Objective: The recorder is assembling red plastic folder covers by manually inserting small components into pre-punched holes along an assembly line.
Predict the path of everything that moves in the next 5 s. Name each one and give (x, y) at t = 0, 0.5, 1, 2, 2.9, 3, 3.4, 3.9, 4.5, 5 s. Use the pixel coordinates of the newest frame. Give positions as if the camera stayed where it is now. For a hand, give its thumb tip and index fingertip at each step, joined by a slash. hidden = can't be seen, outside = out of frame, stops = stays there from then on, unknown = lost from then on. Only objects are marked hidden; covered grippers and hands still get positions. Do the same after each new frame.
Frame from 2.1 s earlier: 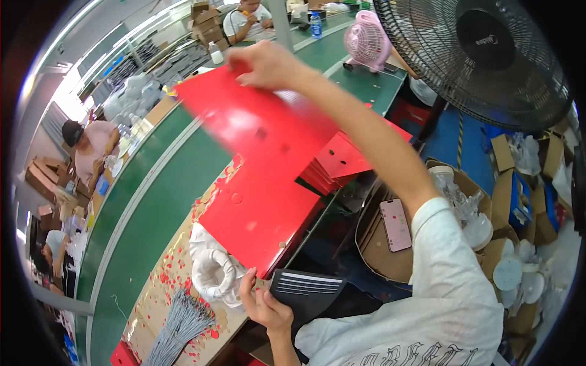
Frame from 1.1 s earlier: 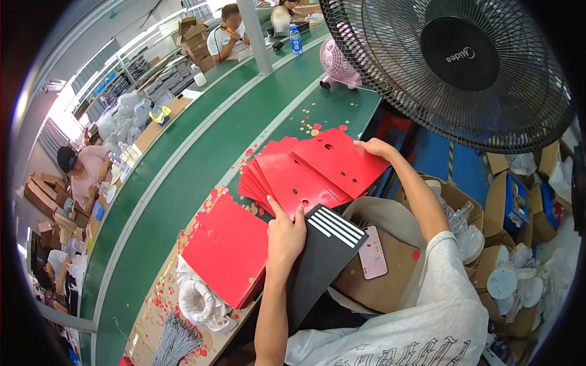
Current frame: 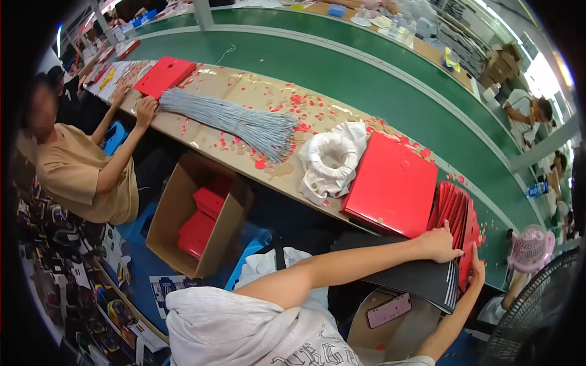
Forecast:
black foam sheet with white strips: (407, 270) (418, 284) (360, 301) (281, 118) stops
stack of red punched covers: (455, 229) (472, 240) (500, 260) (495, 233) (496, 235) (487, 224) (416, 88) (242, 102) (160, 109) (155, 71)
left hand: (458, 253)/(444, 214) (461, 260)/(454, 225) (438, 224)/(422, 225) (491, 168)/(491, 181) (508, 218)/(508, 230) (507, 212)/(509, 216) (385, 45)/(388, 42) (209, 135)/(212, 102) (161, 156)/(171, 143) (151, 84)/(153, 82)
right hand: (472, 245)/(471, 257) (483, 270)/(478, 266) (493, 301)/(491, 296) (468, 263)/(482, 265) (469, 256)/(483, 257) (467, 250)/(483, 250) (457, 119)/(456, 108) (310, 98)/(322, 77) (172, 102)/(184, 93) (176, 155)/(177, 143)

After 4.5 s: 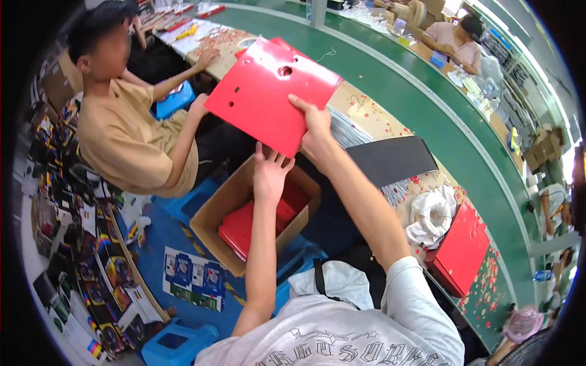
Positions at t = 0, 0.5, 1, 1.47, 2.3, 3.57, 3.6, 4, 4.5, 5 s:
black foam sheet with white strips: (389, 161) (389, 161) (389, 161) (389, 161) (422, 196) (425, 283) (425, 285) (424, 277) stops
stack of red punched covers: (272, 96) (252, 45) (261, 51) (293, 54) stops
left hand: (253, 149)/(261, 136) (244, 58)/(245, 56) (251, 58)/(248, 63) (353, 98)/(351, 91) (443, 171)/(441, 166) (421, 282)/(428, 273) (420, 284)/(427, 275) (420, 277)/(424, 269) stops
right hand: (290, 95)/(301, 90) (284, 159)/(282, 144) (322, 269)/(318, 255) (333, 256)/(329, 247) (443, 213)/(451, 202) (449, 249)/(451, 248) (448, 249)/(449, 248) (449, 246)/(454, 240) (465, 240)/(468, 234) (476, 229)/(485, 219)

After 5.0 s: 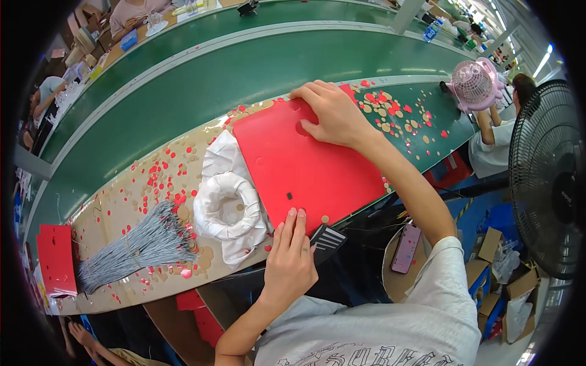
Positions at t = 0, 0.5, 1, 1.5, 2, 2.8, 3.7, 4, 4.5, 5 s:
black foam sheet with white strips: (316, 247) (314, 264) (295, 266) (288, 271) (305, 273) (313, 252) (318, 243) (316, 245) (313, 244) (316, 263)
red punched cover: (309, 163) (392, 125) (399, 146) (399, 146) (399, 146) (399, 146) (399, 146) (399, 146) (399, 146) hidden
red punched cover: hidden (307, 163) (307, 163) (307, 163) (307, 163) (307, 163) (309, 163) (310, 157) (313, 158) (356, 132)
left hand: (309, 250)/(302, 240) (286, 269)/(281, 261) (281, 232)/(280, 232) (277, 232)/(280, 233) (298, 256)/(293, 252) (313, 244)/(302, 230) (311, 242)/(304, 228) (309, 243)/(303, 232) (305, 243)/(301, 236) (296, 258)/(290, 257)
right hand: (302, 121)/(295, 99) (392, 89)/(392, 74) (324, 251)/(310, 247) (326, 263)/(320, 261) (316, 199)/(318, 197) (293, 185)/(288, 178) (301, 128)/(291, 106) (300, 116)/(294, 98) (306, 114)/(302, 100) (355, 82)/(349, 63)

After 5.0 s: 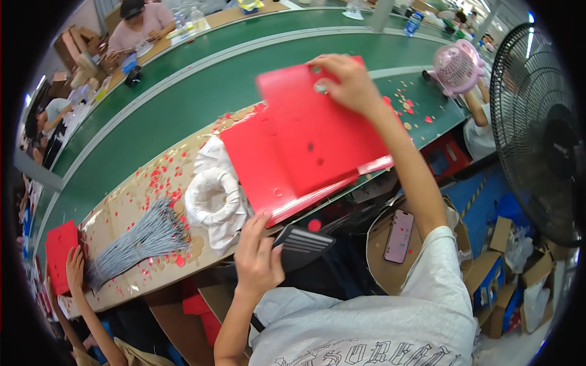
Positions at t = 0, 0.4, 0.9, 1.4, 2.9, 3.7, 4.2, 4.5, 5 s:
black foam sheet with white strips: (298, 249) (279, 254) (272, 262) (266, 268) (302, 242) (301, 241) (289, 264) (290, 265) (274, 252)
red punched cover: (325, 124) (375, 140) (374, 136) (374, 136) (374, 136) (374, 136) hidden hidden hidden
red punched cover: (261, 169) (261, 169) (261, 169) (261, 169) (261, 169) (281, 147) (378, 127) (370, 140) (371, 138)
left hand: (277, 243)/(270, 241) (254, 229)/(253, 233) (259, 211)/(262, 213) (260, 212)/(261, 219) (295, 232)/(287, 226) (294, 231)/(287, 229) (263, 242)/(262, 244) (265, 235)/(263, 242) (257, 213)/(256, 222)
right hand: (323, 79)/(313, 63) (374, 116)/(368, 103) (310, 244)/(297, 239) (308, 251)/(300, 247) (286, 138)/(280, 123) (277, 110)/(268, 100) (375, 100)/(367, 84) (368, 117)/(361, 100) (298, 249)/(287, 238)

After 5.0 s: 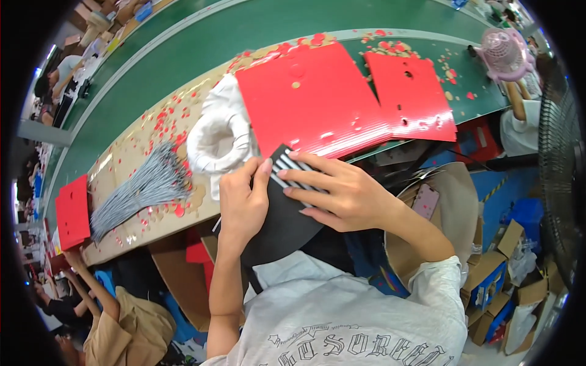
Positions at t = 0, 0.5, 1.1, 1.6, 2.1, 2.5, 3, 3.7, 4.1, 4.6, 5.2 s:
black foam sheet with white strips: (279, 210) (264, 208) (269, 211) (305, 220) (307, 203) (314, 195) (319, 196) (321, 195) (296, 223) (291, 214) (276, 215)
red punched cover: (311, 101) (311, 101) (311, 101) (311, 101) (311, 101) (311, 101) (311, 101) (312, 96) (437, 74) (415, 95) (396, 90)
left hand: (264, 163)/(262, 173) (239, 151)/(248, 168) (241, 164)/(240, 180) (305, 191)/(301, 186) (304, 187)/(296, 173) (310, 185)/(300, 171) (311, 185)/(302, 172) (312, 184)/(305, 174) (268, 193)/(267, 193) (268, 172)/(266, 181) (262, 176)/(268, 181)
right hand: (308, 211)/(296, 196) (306, 215)/(308, 208) (308, 218)/(312, 211) (286, 118)/(287, 116) (286, 127)/(285, 121) (310, 87)/(305, 72) (306, 69)/(300, 59) (305, 55)/(293, 38) (438, 50)/(428, 33) (414, 61)/(407, 44) (303, 192)/(279, 178)

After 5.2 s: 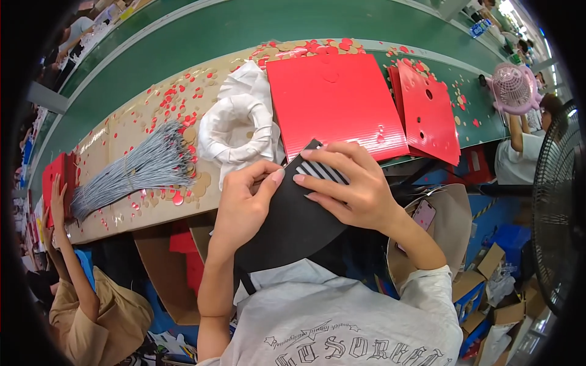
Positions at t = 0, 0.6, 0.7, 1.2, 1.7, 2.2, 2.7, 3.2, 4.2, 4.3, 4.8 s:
black foam sheet with white strips: (288, 215) (293, 236) (295, 239) (298, 229) (321, 215) (325, 209) (327, 208) (325, 208) (317, 234) (322, 224) (285, 242)
red punched cover: (334, 105) (334, 105) (334, 105) (334, 105) (334, 105) (334, 105) (334, 105) (338, 109) (424, 116) stops
left hand: (278, 173)/(283, 178) (297, 190)/(295, 194) (297, 192)/(296, 196) (290, 187)/(289, 190) (315, 192)/(314, 185) (316, 192)/(315, 184) (319, 192)/(317, 181) (325, 194)/(320, 174) (284, 202)/(286, 207) (297, 190)/(295, 195) (289, 178)/(284, 190)
right hand: (318, 195)/(301, 178) (315, 206)/(311, 193) (316, 209)/(314, 193) (322, 200)/(322, 191) (315, 130)/(315, 125) (336, 91)/(334, 77) (332, 77)/(328, 59) (333, 67)/(328, 47) (426, 92)/(423, 78) (427, 96)/(423, 82) (314, 206)/(305, 191)

